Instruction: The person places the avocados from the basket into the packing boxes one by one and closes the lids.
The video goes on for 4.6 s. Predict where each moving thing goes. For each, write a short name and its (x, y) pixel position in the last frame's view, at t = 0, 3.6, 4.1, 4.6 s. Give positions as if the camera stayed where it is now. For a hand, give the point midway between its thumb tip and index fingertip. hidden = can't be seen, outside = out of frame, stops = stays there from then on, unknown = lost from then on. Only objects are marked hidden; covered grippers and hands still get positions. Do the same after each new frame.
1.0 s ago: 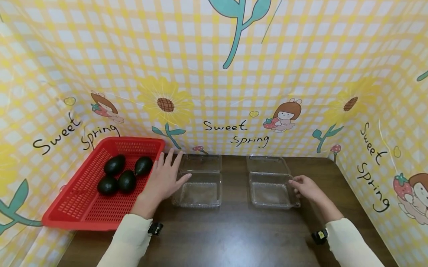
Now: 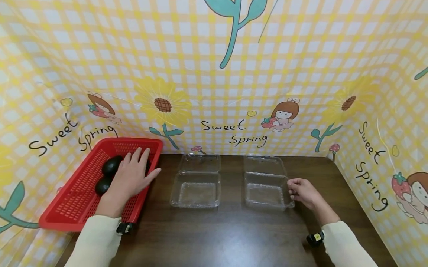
dark green avocado: (103, 186) (112, 187) hidden hidden
clear plastic clamshell box: (267, 190) (254, 194) stops
left hand: (148, 158) (112, 183) unknown
right hand: (279, 183) (266, 186) stops

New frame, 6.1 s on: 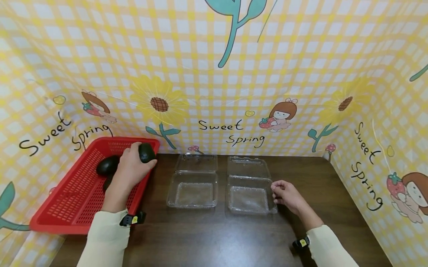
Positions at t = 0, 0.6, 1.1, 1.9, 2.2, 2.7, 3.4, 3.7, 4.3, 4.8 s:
dark green avocado: (146, 153) (176, 155) (204, 165) (234, 174) (244, 178) (255, 187) (262, 194) stops
left hand: (143, 152) (172, 153) (200, 162) (230, 172) (239, 177) (249, 186) (255, 191) (255, 191) (254, 189) (251, 179)

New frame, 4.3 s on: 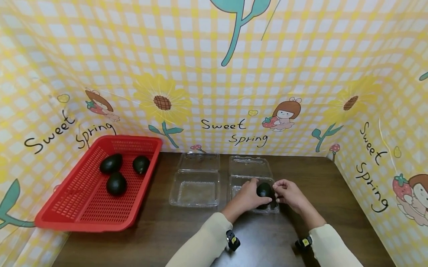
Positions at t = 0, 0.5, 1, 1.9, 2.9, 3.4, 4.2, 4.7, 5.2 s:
left hand: (257, 189) (254, 179) (242, 168) (189, 138) (120, 142) (113, 158) (113, 175) (116, 179) (117, 178)

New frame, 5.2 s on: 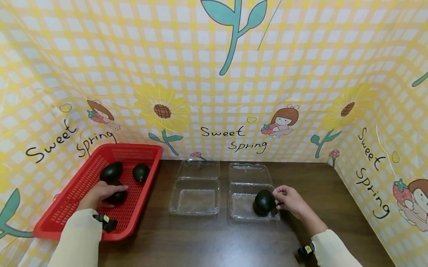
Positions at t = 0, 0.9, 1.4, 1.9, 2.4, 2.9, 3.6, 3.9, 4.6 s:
dark green avocado: (116, 194) (121, 175) (134, 168) (151, 165) (171, 168) (190, 173) (220, 182) (229, 186) (243, 192)
left hand: (117, 186) (124, 171) (135, 163) (152, 160) (171, 163) (189, 170) (219, 178) (227, 182) (240, 188)

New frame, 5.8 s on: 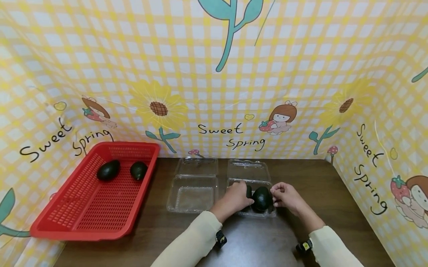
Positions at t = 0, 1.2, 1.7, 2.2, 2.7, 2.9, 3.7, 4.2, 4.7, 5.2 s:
left hand: (241, 193) (223, 165) (222, 168) (222, 163) (227, 161) (230, 163) (231, 178) (226, 187) stops
right hand: (262, 190) (262, 189) (263, 189) (263, 188) (262, 188) (263, 188) (268, 187) (267, 193) (265, 199) (265, 201)

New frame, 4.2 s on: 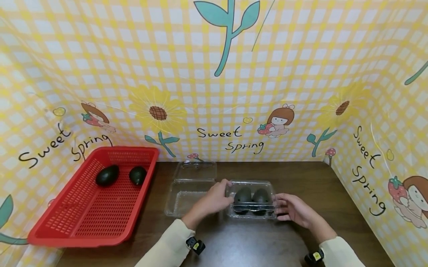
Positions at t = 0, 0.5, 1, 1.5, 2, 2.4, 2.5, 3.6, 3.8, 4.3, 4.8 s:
dark green avocado: (261, 201) (261, 201) (261, 201) (261, 201) (261, 199) (265, 192) (266, 191) (271, 178) stops
dark green avocado: (243, 200) (243, 200) (243, 200) (243, 200) (243, 197) (247, 190) (248, 189) (255, 177) stops
clear plastic clamshell box: (251, 200) (251, 200) (251, 199) (251, 198) (251, 197) (255, 191) (256, 189) (262, 177) stops
left hand: (225, 190) (223, 190) (224, 193) (222, 195) (222, 195) (225, 187) (226, 186) (234, 176) (235, 175) (229, 168) (204, 157)
right hand: (266, 195) (265, 202) (265, 203) (265, 204) (265, 204) (268, 196) (269, 195) (274, 183) (277, 182) (283, 171) (255, 175)

